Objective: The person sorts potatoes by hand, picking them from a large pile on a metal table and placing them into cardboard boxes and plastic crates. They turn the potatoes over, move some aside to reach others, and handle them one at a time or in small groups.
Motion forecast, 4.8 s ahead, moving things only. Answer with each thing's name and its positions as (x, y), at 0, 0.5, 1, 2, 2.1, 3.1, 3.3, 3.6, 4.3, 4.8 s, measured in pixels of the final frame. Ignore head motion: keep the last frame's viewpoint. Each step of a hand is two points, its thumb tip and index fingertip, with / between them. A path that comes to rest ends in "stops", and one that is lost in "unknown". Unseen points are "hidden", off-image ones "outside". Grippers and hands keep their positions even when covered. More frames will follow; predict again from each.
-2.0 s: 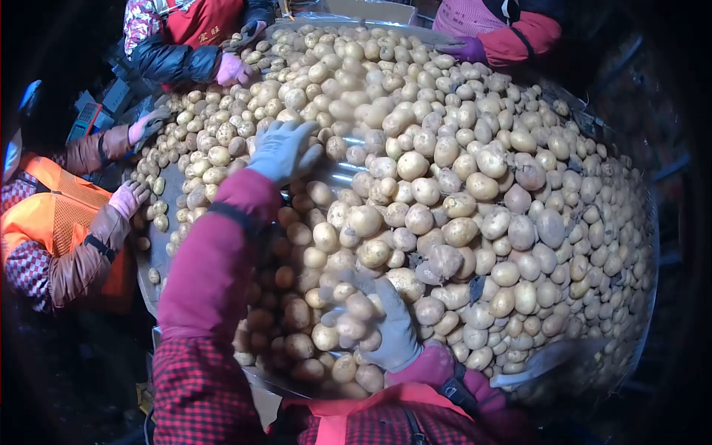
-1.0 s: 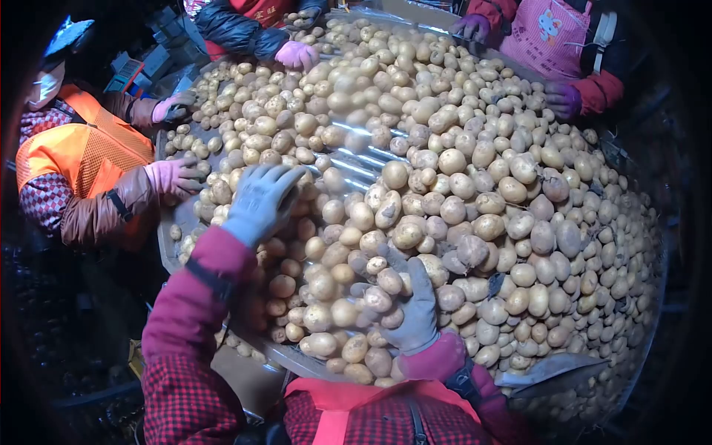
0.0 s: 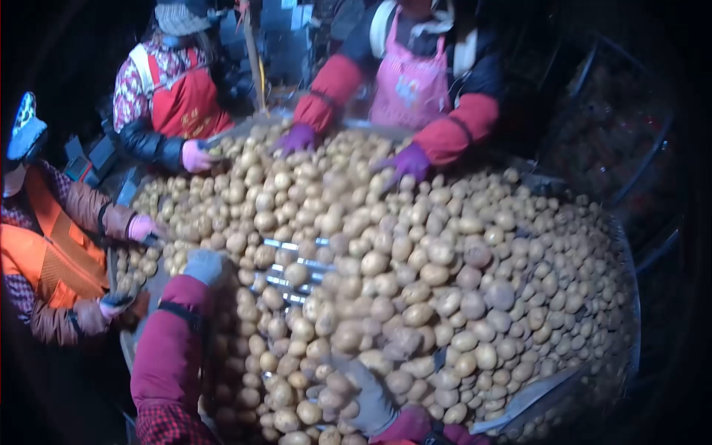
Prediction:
left hand: (230, 266)/(228, 260) (237, 268)/(228, 261) (239, 270)/(228, 264) (336, 255)/(338, 225) (347, 248)/(346, 223) (238, 282)/(234, 251) (321, 259)/(333, 237) (295, 233)/(293, 222) (227, 295)/(221, 286) (256, 277)/(258, 257)
right hand: (349, 368)/(322, 362) (344, 366)/(319, 355) (337, 379)/(321, 358) (345, 363)/(320, 359) (346, 364)/(320, 360) (341, 377)/(324, 362) (336, 377)/(314, 368) (342, 381)/(323, 360) (342, 372)/(320, 364) (346, 371)/(320, 361)

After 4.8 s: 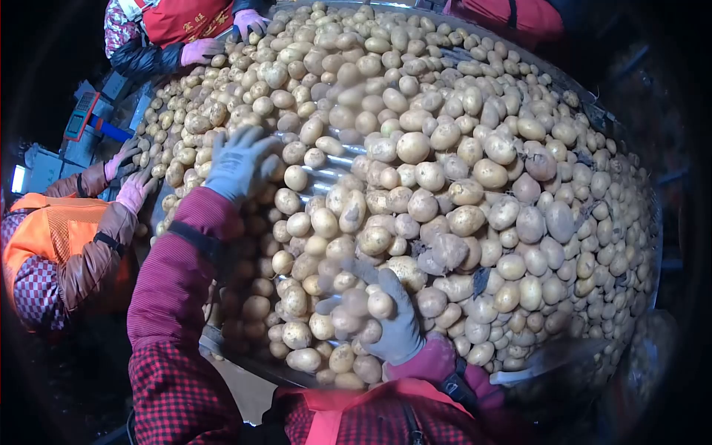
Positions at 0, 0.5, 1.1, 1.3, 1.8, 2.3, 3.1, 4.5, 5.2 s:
handful of small potatoes: (359, 308) (355, 316) (359, 312) (360, 311) (360, 310) (359, 305) (356, 306) (304, 391) (261, 412)
greenish-yellow potato: hidden hidden hidden hidden hidden hidden hidden (255, 389) (231, 430)
left hand: (271, 163)/(275, 140) (343, 264)/(356, 229) (431, 176)/(440, 130) (403, 186)/(394, 164) (388, 147)/(400, 124) (388, 146)/(392, 130) (367, 180)/(361, 171) (275, 405)/(242, 371) (241, 433)/(220, 422)
right hand: (369, 286)/(338, 270) (351, 295)/(339, 278) (387, 275)/(342, 265) (370, 289)/(340, 269) (363, 304)/(345, 265) (367, 294)/(346, 262) (379, 272)/(341, 263) (307, 367)/(265, 357) (244, 398)/(238, 394)

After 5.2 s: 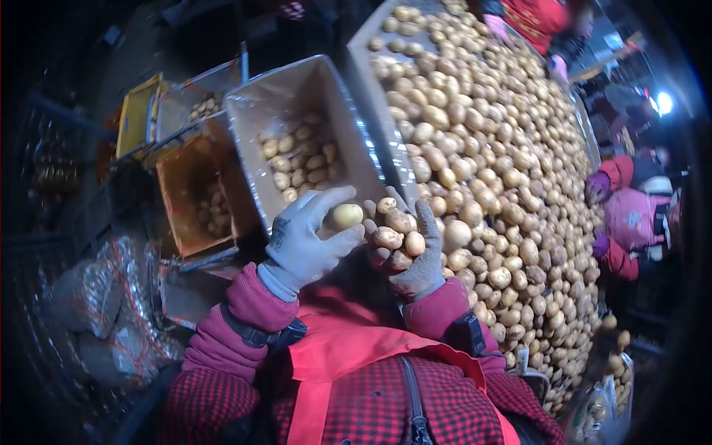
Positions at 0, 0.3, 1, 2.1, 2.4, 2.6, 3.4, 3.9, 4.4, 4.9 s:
handful of small potatoes: (396, 233) (312, 235) (267, 249) (277, 206) (244, 165) (194, 92) hidden hidden hidden hidden
greenish-yellow potato: (346, 216) (222, 271) (193, 312) hidden hidden hidden hidden hidden hidden hidden
clear plastic potato bag: hidden (572, 261) (572, 261) (572, 261) (572, 261) (572, 261) (572, 261) (572, 261) (572, 261) (635, 276)
left hand: (358, 231)/(348, 195) (234, 276)/(223, 257) (179, 315)/(190, 299) (161, 228)/(150, 214) (183, 304)/(176, 294) (183, 318)/(176, 309) (391, 189)/(397, 159) (465, 223)/(485, 201) (496, 247)/(530, 210) (588, 264)/(610, 258)
right hand: (424, 206)/(388, 196) (326, 194)/(292, 199) (275, 208)/(247, 228) (290, 162)/(265, 170) (259, 128)/(229, 143) (207, 65)/(194, 86) (478, 210)/(451, 191) (530, 261)/(516, 238) (523, 357)/(524, 331) (603, 328)/(602, 313)

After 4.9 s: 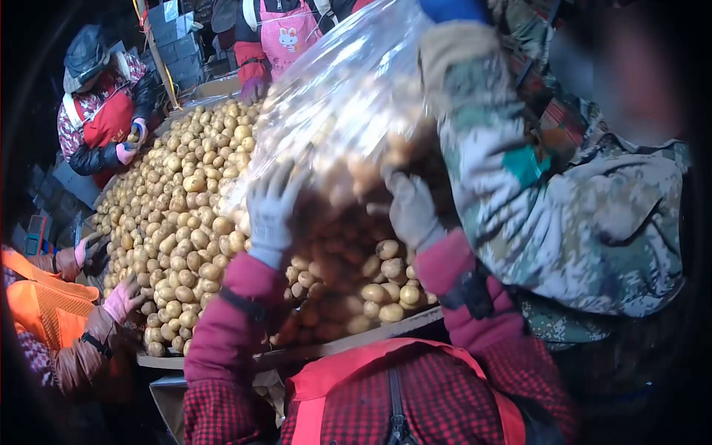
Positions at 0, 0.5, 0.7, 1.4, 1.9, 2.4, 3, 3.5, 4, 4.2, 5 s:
clear plastic potato bag: (339, 111) (304, 100) (334, 109) (558, 285) (558, 285) (558, 285) (558, 285) (558, 285) (558, 285) hidden hidden
elongated pinkish potato: hidden hidden hidden hidden hidden (252, 175) (234, 214) (263, 274) (280, 306) (284, 306) (262, 355)
left hand: (312, 198)/(307, 168) (293, 217)/(289, 177) (290, 225)/(292, 196) (302, 270)/(299, 241) (292, 295)/(285, 269) (255, 191)/(247, 159) (218, 220)/(222, 207) (234, 269)/(264, 267) (269, 307)/(273, 304) (269, 311)/(277, 311) (272, 361)/(249, 346)
right hand: (391, 171)/(373, 170) (406, 23)/(394, 25) (437, 44)/(417, 38) (378, 242)/(394, 213) (366, 245)/(372, 221) (365, 243)/(371, 221) (366, 242)/(370, 221) (341, 261)/(340, 228) (282, 311)/(269, 295) (284, 314)/(273, 302) (276, 338)/(266, 337)

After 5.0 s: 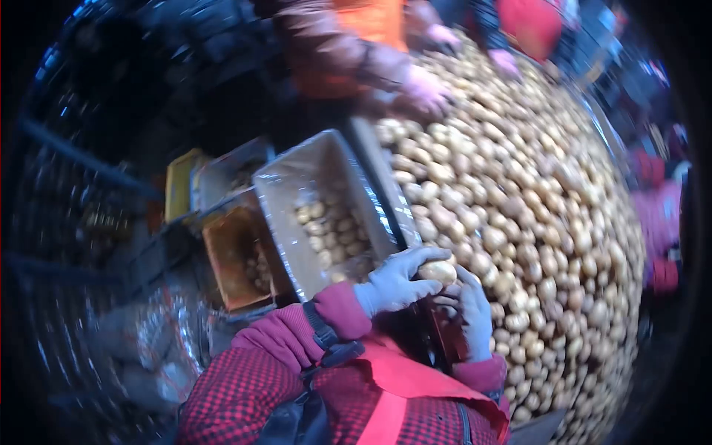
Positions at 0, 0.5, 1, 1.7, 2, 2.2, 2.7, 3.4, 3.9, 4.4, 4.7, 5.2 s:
elongated pinkish potato: (437, 271) (242, 261) (197, 224) hidden hidden hidden hidden hidden hidden hidden hidden hidden
large dirt-covered potato: hidden hidden hidden hidden hidden hidden hidden hidden hidden hidden (545, 200) (554, 235)
left hand: (434, 285)/(443, 255) (240, 262)/(235, 256) (199, 226)/(189, 220) (481, 207)/(495, 187) (598, 251)/(613, 225) (587, 252)/(601, 227) (559, 226)/(580, 217) (545, 264)/(557, 243) (578, 222)/(586, 199) (555, 180)/(559, 157) (545, 215)/(559, 186) (565, 215)/(562, 209)
right hand: (463, 287)/(456, 272) (464, 278)/(458, 265) (461, 277)/(455, 263) (517, 285)/(504, 269) (543, 306)/(527, 286) (539, 306)/(526, 287) (539, 308)/(528, 287) (533, 309)/(526, 288) (538, 319)/(538, 293) (530, 320)/(532, 293) (526, 321)/(532, 291) (530, 319)/(537, 288)

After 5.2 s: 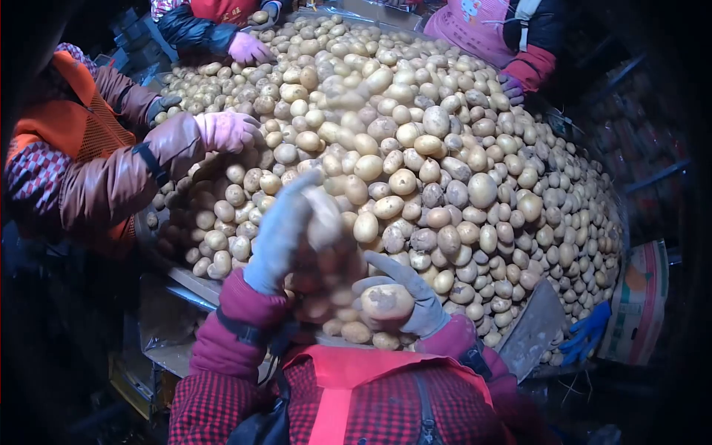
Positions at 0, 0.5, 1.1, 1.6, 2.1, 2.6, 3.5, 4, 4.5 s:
large potato with scuffed skin: (386, 301) (383, 314) (384, 315) (381, 316) (373, 310) (389, 304) (403, 297) (400, 300) (384, 304)
large dirt-covered potato: (322, 217) (350, 244) (381, 274) (383, 279) (383, 272) (383, 265) (393, 261) (391, 264) (367, 275)
smooth yellow oval potato: hidden hidden hidden hidden hidden hidden hidden (340, 184) (236, 341)
left hand: (304, 195)/(317, 171) (373, 291)/(401, 241) (388, 299)/(376, 230) (389, 290)/(392, 252) (391, 258)/(399, 245) (348, 187)/(328, 175) (353, 200)/(352, 170) (347, 197)/(335, 169) (247, 352)/(234, 329)
right hand: (382, 305)/(370, 261) (383, 303)/(373, 286) (396, 293)/(372, 245) (391, 282)/(370, 256) (389, 279)/(381, 254) (410, 254)/(373, 239) (422, 243)/(374, 245) (424, 245)/(377, 252) (399, 269)/(359, 265)

